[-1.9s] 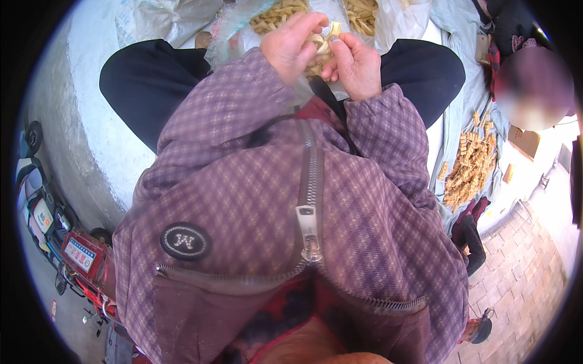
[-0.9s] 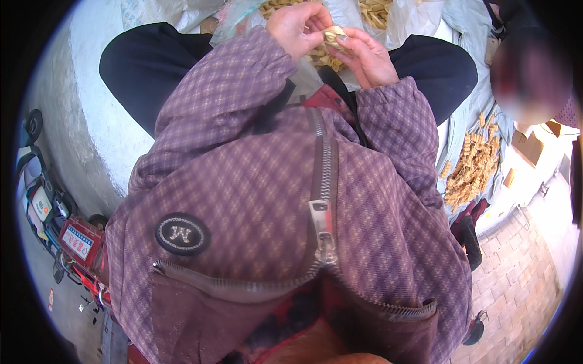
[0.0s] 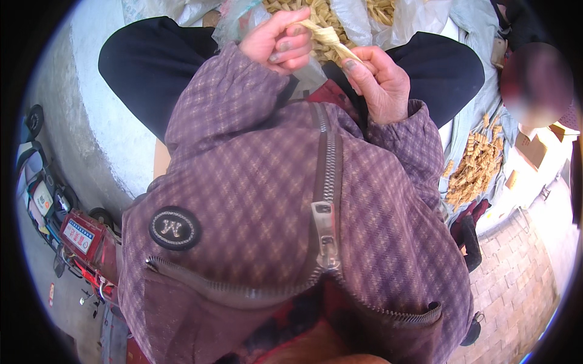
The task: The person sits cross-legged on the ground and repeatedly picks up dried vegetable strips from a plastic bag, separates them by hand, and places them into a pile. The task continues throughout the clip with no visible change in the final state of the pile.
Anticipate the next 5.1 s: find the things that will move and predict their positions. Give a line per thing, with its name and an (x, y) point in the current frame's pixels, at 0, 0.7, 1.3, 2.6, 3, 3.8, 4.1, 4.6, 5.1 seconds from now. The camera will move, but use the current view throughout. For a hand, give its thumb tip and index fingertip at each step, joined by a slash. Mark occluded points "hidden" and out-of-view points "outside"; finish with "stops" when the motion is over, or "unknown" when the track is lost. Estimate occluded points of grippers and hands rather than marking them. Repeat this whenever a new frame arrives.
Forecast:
pale yellow dried strip: (327, 37) (308, 40) hidden hidden hidden hidden hidden hidden hidden
long pale yellow dried strip: hidden hidden hidden hidden hidden outside (321, 2) (355, 16) (320, 19)
left hand: (304, 4)/(284, 31) (310, 34)/(310, 33) unknown
right hand: (348, 60)/(344, 57) (337, 61)/(332, 59) unknown

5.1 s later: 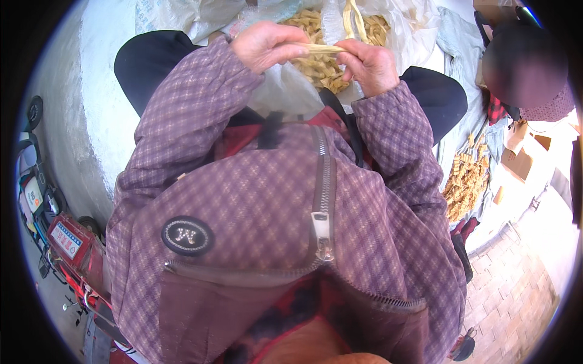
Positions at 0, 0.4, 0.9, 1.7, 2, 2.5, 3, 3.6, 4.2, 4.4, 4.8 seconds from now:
long pale yellow dried strip: (321, 49) (319, 46) (341, 7) (325, 58) (329, 49) (317, 43) (324, 48) (321, 50) (309, 56) (314, 70) outside
left hand: (302, 52)/(307, 52) (260, 50)/(263, 47) (312, 16)/(316, 35) (328, 59)/(331, 62) (311, 47)/(327, 39) (309, 45)/(319, 38) (315, 52)/(322, 42) (313, 37)/(302, 51) (323, 65)/(324, 61) (307, 60)/(307, 59) outside
right hand: (339, 58)/(333, 48) (377, 59)/(379, 51) (337, 23)/(338, 16) (328, 49)/(332, 44) (335, 50)/(328, 57) (324, 52)/(321, 45) (332, 54)/(326, 47) (330, 58)/(324, 50) (328, 78)/(321, 78) (329, 86)/(323, 87) outside

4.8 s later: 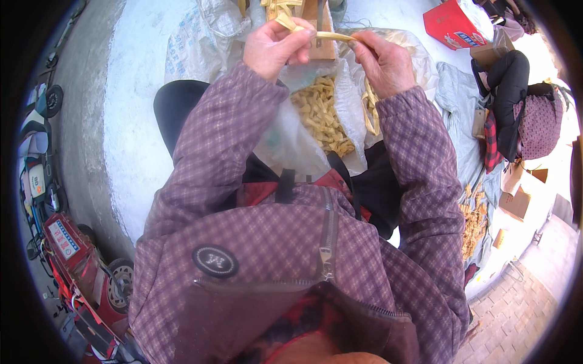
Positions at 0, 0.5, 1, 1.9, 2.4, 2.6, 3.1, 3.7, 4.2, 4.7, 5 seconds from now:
long pale yellow dried strip: (328, 35) (353, 51) (357, 108) (334, 122) (333, 129) (336, 124) (328, 139) (332, 87) (351, 47) (333, 136) (349, 129)
left hand: (310, 34)/(312, 32) (324, 74)/(320, 68) (343, 123)/(350, 129) (325, 122)/(332, 113) (326, 127)/(333, 120) (332, 129)/(327, 129) (321, 119)/(330, 128) (319, 82)/(319, 80) (306, 52)/(305, 50) (340, 115)/(352, 130) (344, 135)/(347, 139)
right hand: (355, 48)/(353, 42) (356, 64)/(351, 61) (354, 121)/(347, 116) (333, 129)/(335, 120) (343, 125)/(333, 122) (342, 132)/(333, 128) (353, 149)/(352, 140) (353, 103)/(350, 91) (356, 55)/(356, 48) (335, 147)/(331, 135) (351, 133)/(350, 125)

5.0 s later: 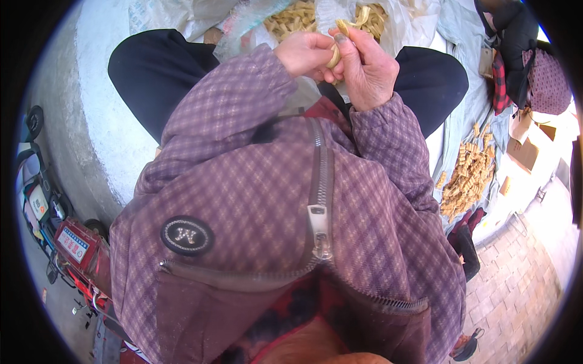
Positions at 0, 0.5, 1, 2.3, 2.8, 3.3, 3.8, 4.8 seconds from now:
long pale yellow dried strip: (337, 45) (330, 52) (321, 46) (316, 57) outside outside (315, 41) (336, 36)
left hand: (331, 54)/(337, 58) (314, 47)/(338, 35) (312, 48)/(319, 38) (299, 41)/(303, 49) outside outside (328, 33)/(340, 45) (332, 42)/(336, 46)
right hand: (339, 47)/(336, 38) (339, 46)/(329, 55) (326, 53)/(323, 46) (337, 73)/(334, 62) (332, 13)/(330, 3) outside (320, 58)/(312, 45) (336, 48)/(337, 37)

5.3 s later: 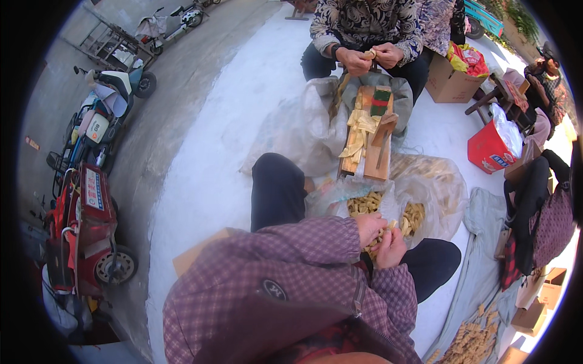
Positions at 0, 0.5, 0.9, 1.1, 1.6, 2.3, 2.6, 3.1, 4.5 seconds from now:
long pale yellow dried strip: (390, 227) (371, 239) (376, 228) (383, 228) (378, 230) (379, 217) (379, 218) (370, 235) (408, 170)
left hand: (375, 233)/(384, 228) (369, 236)/(375, 235) (374, 227)/(376, 224) (379, 228)/(380, 225) (373, 229)/(375, 223) (373, 206)/(364, 217) (367, 205)/(365, 218) (371, 224)/(370, 224) (378, 183)/(377, 177)
right hand: (388, 231)/(384, 232) (379, 236)/(369, 235) (378, 230)/(377, 226) (383, 230)/(383, 226) (382, 233)/(378, 225) (384, 231)/(382, 227) (384, 240)/(381, 235) (379, 247)/(377, 243) (408, 177)/(404, 174)

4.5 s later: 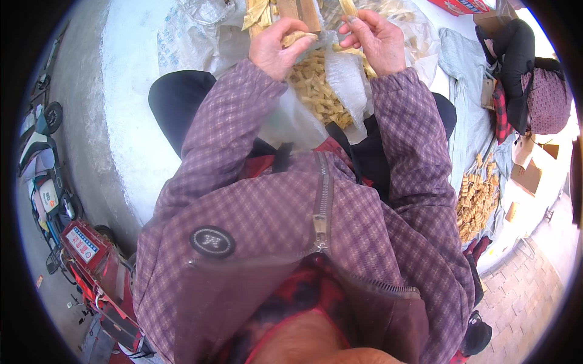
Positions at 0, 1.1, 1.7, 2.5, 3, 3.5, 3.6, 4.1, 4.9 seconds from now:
long pale yellow dried strip: (349, 11) (395, 66) (385, 77) (346, 94) (349, 90) (348, 83) (343, 86) (355, 89) (318, 30)
left hand: (308, 40)/(304, 32) (441, 21)/(445, 27) (376, 97)/(378, 107) (335, 93)/(347, 87) (338, 93)/(346, 83) (342, 94)/(341, 86) (343, 92)/(338, 90) (325, 71)/(329, 85) (300, 26)/(303, 23)
right hand: (352, 20)/(344, 18) (487, 31)/(470, 16) (384, 94)/(377, 88) (350, 100)/(350, 91) (355, 102)/(351, 92) (351, 88)/(344, 83) (350, 88)/(342, 85) (372, 109)/(362, 104) (344, 42)/(339, 34)

